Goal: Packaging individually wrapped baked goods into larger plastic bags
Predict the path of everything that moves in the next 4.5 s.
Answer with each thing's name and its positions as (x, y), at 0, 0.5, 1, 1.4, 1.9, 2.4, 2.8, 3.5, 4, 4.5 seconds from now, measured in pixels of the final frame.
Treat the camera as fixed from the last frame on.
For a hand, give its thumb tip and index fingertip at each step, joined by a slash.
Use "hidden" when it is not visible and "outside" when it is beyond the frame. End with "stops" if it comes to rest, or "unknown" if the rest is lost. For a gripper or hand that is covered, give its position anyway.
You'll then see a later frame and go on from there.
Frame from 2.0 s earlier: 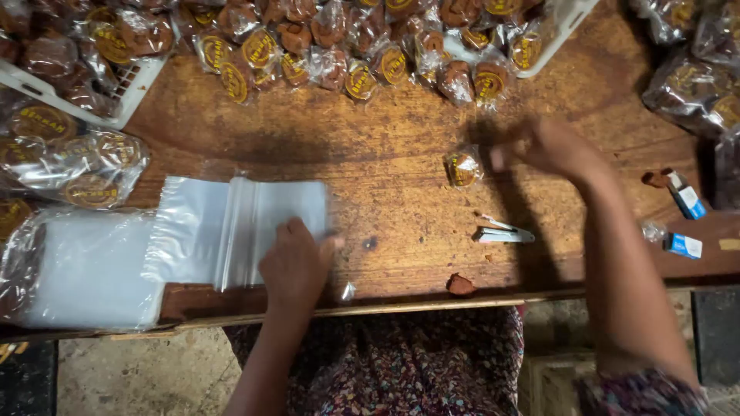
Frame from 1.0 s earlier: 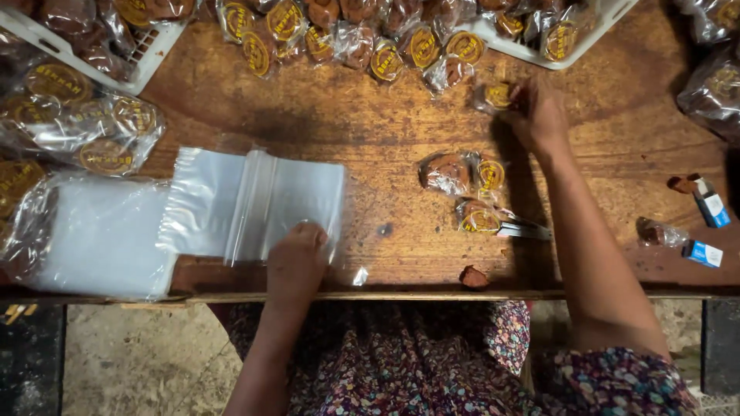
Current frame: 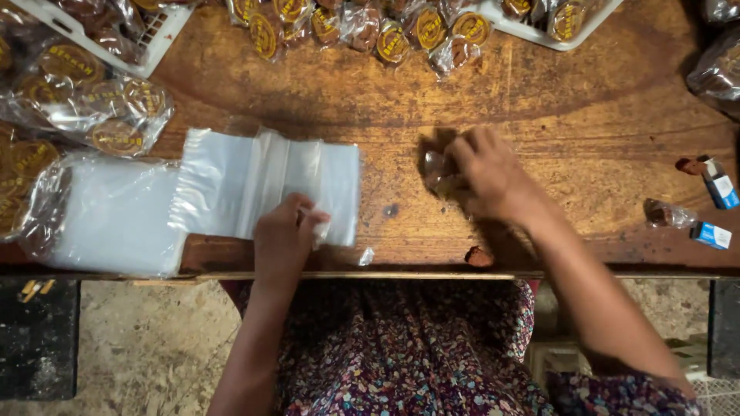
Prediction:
clear plastic bag: (310, 188) (304, 190) (218, 155) (342, 165) (399, 192) (398, 189) (398, 188) (400, 187) (396, 187) (402, 173)
stacked pair of wrapped brown cakes: hidden (489, 205) (457, 206) (439, 255) (426, 219) (427, 200) (427, 197) (430, 199) (428, 196) (414, 162)
wrapped brown cake with yellow label: (502, 158) (502, 158) (502, 158) (502, 158) (502, 158) (503, 164) (502, 147) (488, 182) (447, 231) (412, 203)
wrapped brown cake with yellow label: (495, 116) (509, 139) (509, 139) (509, 139) (509, 139) (509, 139) (500, 136) (483, 177) hidden hidden
left hand: (323, 214)/(309, 212) (319, 214)/(328, 201) (200, 161)/(206, 150) (401, 252)/(403, 195) (413, 249)/(423, 199) (404, 245)/(422, 200) (404, 244)/(423, 198) (408, 244)/(426, 199) (410, 253)/(436, 200) (428, 255)/(457, 205)
right hand: (472, 208)/(457, 153) (478, 216)/(506, 170) (462, 232)/(464, 179) (455, 255)/(417, 216) (419, 228)/(435, 194) (499, 178)/(523, 160) (497, 169)/(514, 145) (487, 201)/(485, 171) (433, 242)/(432, 224) (428, 217)/(427, 211)

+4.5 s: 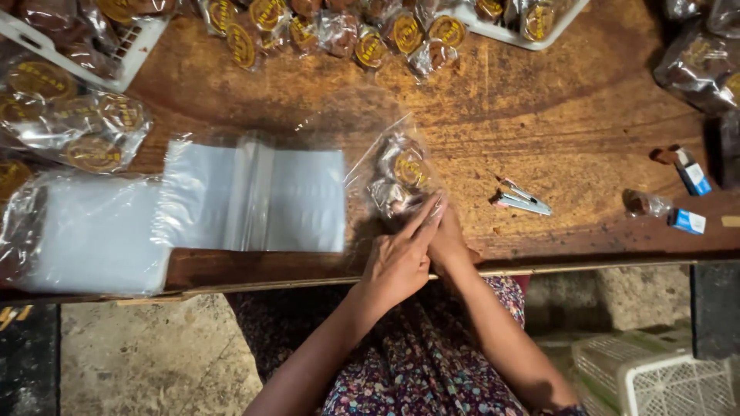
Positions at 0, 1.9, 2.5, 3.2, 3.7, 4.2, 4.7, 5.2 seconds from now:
clear plastic bag: (393, 179) (434, 203) (456, 203) (459, 206) (439, 207) (403, 210) (386, 204) (390, 206)
stacked pair of wrapped brown cakes: (405, 168) hidden hidden hidden hidden (388, 139) (385, 151) (386, 153)
wrapped brown cake with yellow label: (405, 208) hidden hidden hidden hidden hidden (355, 172) (355, 175)
stacked pair of wrapped brown cakes: hidden hidden hidden hidden (456, 134) (444, 154) (461, 158) (456, 182)
left hand: (422, 259)/(448, 208) (426, 151)/(418, 146) (432, 149)/(422, 143) (433, 152)/(421, 145) (427, 158)/(416, 151) (395, 157)/(401, 141) (402, 277)/(417, 244) (439, 278)/(417, 254)
right hand: (421, 221)/(420, 215) (479, 287)/(419, 241) outside outside (491, 123)/(494, 82) (484, 166)/(481, 131) (475, 164)/(462, 134) (458, 205)/(460, 160)

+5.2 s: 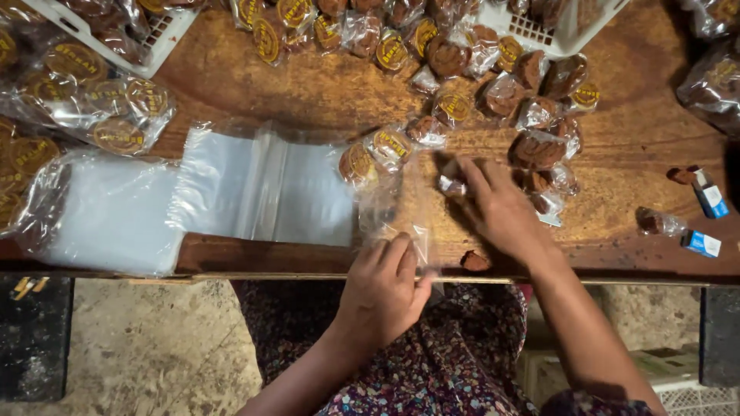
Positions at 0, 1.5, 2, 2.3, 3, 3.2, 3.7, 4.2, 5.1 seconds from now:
clear plastic bag: (391, 199) (401, 190) (407, 197) (406, 203) (413, 188) (406, 169) (394, 167) (393, 166) (397, 180)
stacked pair of wrapped brown cakes: (390, 146) (385, 143) (382, 138) (380, 138) (384, 127) (376, 110) (382, 112) (379, 111) (378, 120)
wrapped brown cake with yellow label: (356, 164) (356, 166) hidden hidden hidden hidden (347, 129) (346, 131) (346, 142)
stacked pair of wrapped brown cakes: (458, 179) (394, 201) hidden hidden hidden hidden (381, 152) (384, 155) hidden
wrapped brown cake with yellow label: (453, 107) (453, 107) (453, 107) (453, 107) (428, 132) (449, 147) (513, 239) (419, 207) hidden
wrapped brown cake: (427, 132) (427, 132) (427, 132) (427, 132) (423, 139) (445, 151) (505, 245) hidden hidden
left hand: (435, 273)/(415, 248) (446, 291)/(477, 246) (420, 197)/(426, 157) (411, 196)/(408, 151) (412, 192)/(410, 138) (403, 169)/(403, 119) (439, 226)/(438, 235) (438, 241)/(455, 212) (421, 171)/(405, 127)
right hand: (459, 203)/(463, 158) (404, 221)/(397, 186) (409, 225)/(401, 199) (445, 231)/(429, 221) (430, 161)/(421, 121) (458, 170)/(458, 128) (532, 245)/(485, 211) (424, 198)/(418, 203) (402, 225)/(401, 207)

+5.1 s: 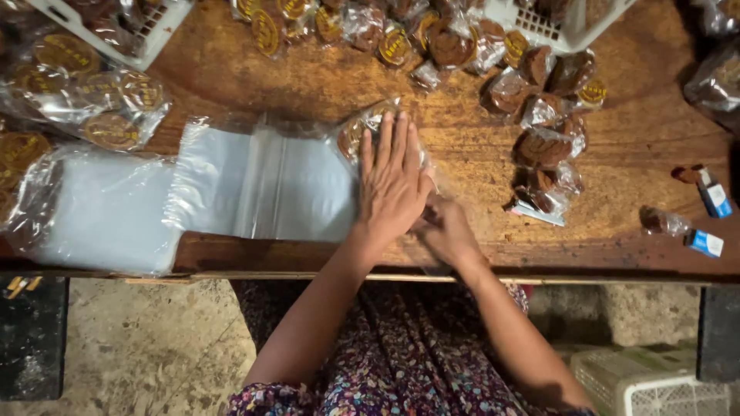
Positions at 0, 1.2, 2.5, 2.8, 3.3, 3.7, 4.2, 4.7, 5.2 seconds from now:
clear plastic bag: (402, 179) (413, 178) (404, 171) (424, 179) (426, 175) (427, 176) (428, 179) (438, 184) (443, 180)
stacked pair of wrapped brown cakes: (384, 118) (385, 117) (381, 120) (399, 141) (395, 137) (392, 137) (390, 136) hidden hidden
wrapped brown cake with yellow label: (351, 140) (352, 140) (352, 144) (373, 172) (373, 171) (371, 172) (370, 172) hidden hidden
stacked pair of wrapped brown cakes: hidden hidden (389, 157) (417, 176) hidden hidden hidden hidden hidden
wrapped brown cake with yellow label: hidden hidden (407, 198) (439, 208) hidden hidden hidden hidden hidden
wrapped brown cake: (543, 146) (513, 175) (447, 187) (467, 180) hidden hidden hidden hidden hidden
left hand: (428, 171)/(412, 125) (436, 165)/(407, 123) (465, 255)/(484, 212) (509, 262)/(534, 242) (459, 209)/(472, 169) (459, 210)/(469, 166) (473, 221)/(472, 166) (461, 219)/(468, 158) (459, 212)/(465, 163)
right hand: (406, 225)/(406, 207) (509, 201)/(521, 160) (478, 209)/(456, 209) (497, 192)/(490, 174) (454, 182)/(450, 181) (476, 222)/(450, 191) (459, 216)/(447, 200) (482, 206)/(466, 186) (464, 181)/(473, 171)

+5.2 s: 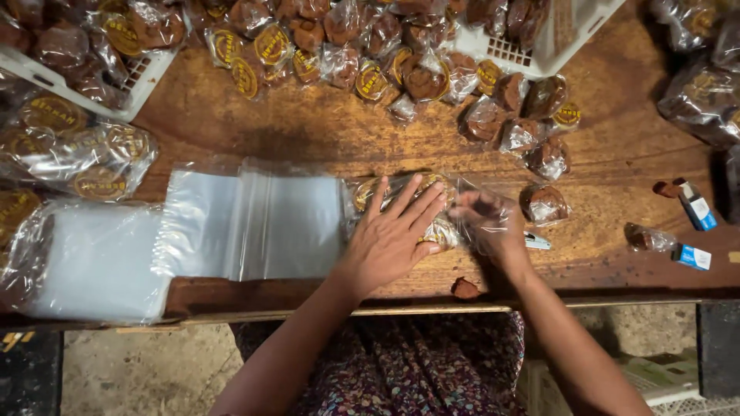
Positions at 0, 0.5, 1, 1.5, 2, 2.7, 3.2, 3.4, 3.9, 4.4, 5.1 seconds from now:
clear plastic bag: (425, 214) (417, 206) (413, 204) (416, 209) (414, 211) (458, 249) (452, 267) (451, 272) (471, 274) (467, 277) (458, 278)
left hand: (441, 248)/(444, 198) (441, 242)/(441, 193) (440, 234)/(431, 184) (443, 236)/(436, 187) (444, 239)/(435, 188) (433, 258)/(427, 224) (400, 247)/(420, 255) (399, 250)/(416, 268) (458, 282)/(452, 271) (464, 289)/(468, 291) (457, 297)/(434, 293)
right hand: (447, 212)/(455, 202) (438, 204)/(440, 183) (442, 200)/(431, 172) (448, 226)/(442, 205) (445, 219)/(444, 182) (575, 233)/(578, 247) (554, 266)/(574, 253) (525, 295)/(524, 270) (531, 304)/(534, 216) (493, 252)/(491, 252) (459, 281)/(472, 280)

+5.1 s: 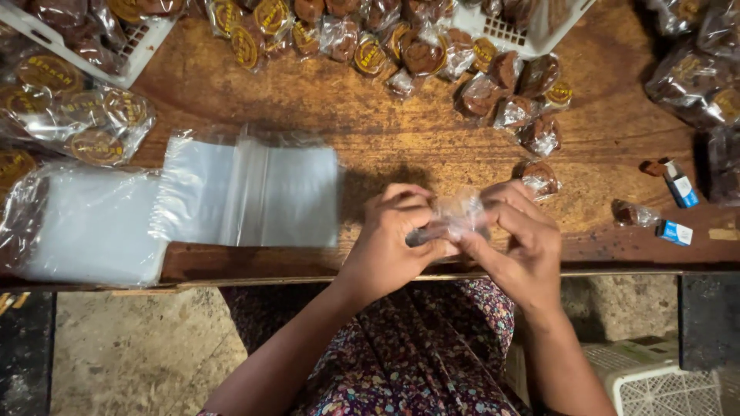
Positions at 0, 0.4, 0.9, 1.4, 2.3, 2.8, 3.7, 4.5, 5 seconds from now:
clear plastic bag: (453, 229) (447, 232) (445, 237) (409, 277) (436, 203) (452, 211) (458, 222) (446, 205) (444, 218)
left hand: (451, 247)/(430, 243) (452, 254)/(428, 246) (448, 232)/(426, 228) (387, 365)/(416, 251) (403, 188)/(415, 180) (447, 197)/(444, 197) (451, 225)/(457, 221) (441, 211)/(433, 213) (439, 209)/(424, 213)
right hand: (454, 231)/(466, 231) (522, 201)/(514, 195) (477, 239)/(465, 200) (436, 273)/(440, 271) (487, 196)/(506, 176) (487, 187)/(470, 189) (449, 204)/(465, 202) (500, 164)/(494, 158) (476, 219)/(460, 183)

